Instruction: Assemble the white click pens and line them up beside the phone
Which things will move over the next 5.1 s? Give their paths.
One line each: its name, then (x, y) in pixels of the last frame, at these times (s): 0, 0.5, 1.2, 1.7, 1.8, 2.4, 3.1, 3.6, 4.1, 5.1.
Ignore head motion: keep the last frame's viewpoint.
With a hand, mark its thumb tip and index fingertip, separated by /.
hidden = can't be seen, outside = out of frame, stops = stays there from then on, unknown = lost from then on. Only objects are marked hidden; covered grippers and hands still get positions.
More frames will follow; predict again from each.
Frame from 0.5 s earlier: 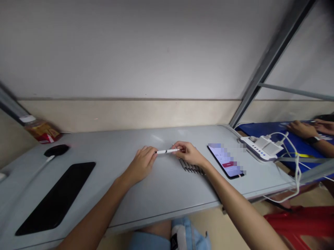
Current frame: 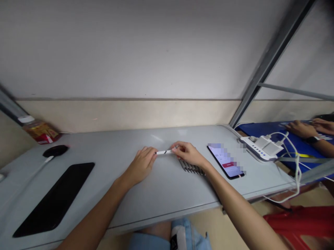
white click pen: (165, 152) (165, 152) (164, 152) (165, 149) (173, 150) (190, 145) (189, 146) (189, 146) (190, 144) (172, 153)
left hand: (157, 156)/(158, 158) (157, 156)/(158, 158) (157, 156)/(158, 160) (155, 155)/(158, 156) (158, 156)/(161, 154) (143, 151)/(144, 151) (139, 157)/(147, 153) (140, 159)/(148, 157) (141, 158)/(147, 156) (143, 157)/(146, 156)
right hand: (173, 151)/(173, 152) (174, 150)/(176, 157) (172, 153)/(170, 152) (173, 147)/(173, 152) (179, 139)/(177, 142) (191, 132)/(189, 128) (189, 133)/(187, 128) (189, 133)/(188, 129) (190, 133)/(189, 128) (170, 152)/(167, 149)

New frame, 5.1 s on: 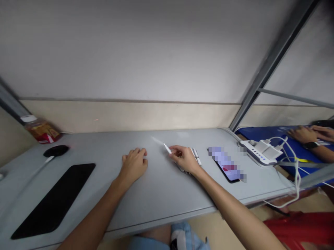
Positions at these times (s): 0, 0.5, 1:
right hand: (171, 155)/(167, 151) (173, 156)/(174, 152) (172, 156)/(174, 150)

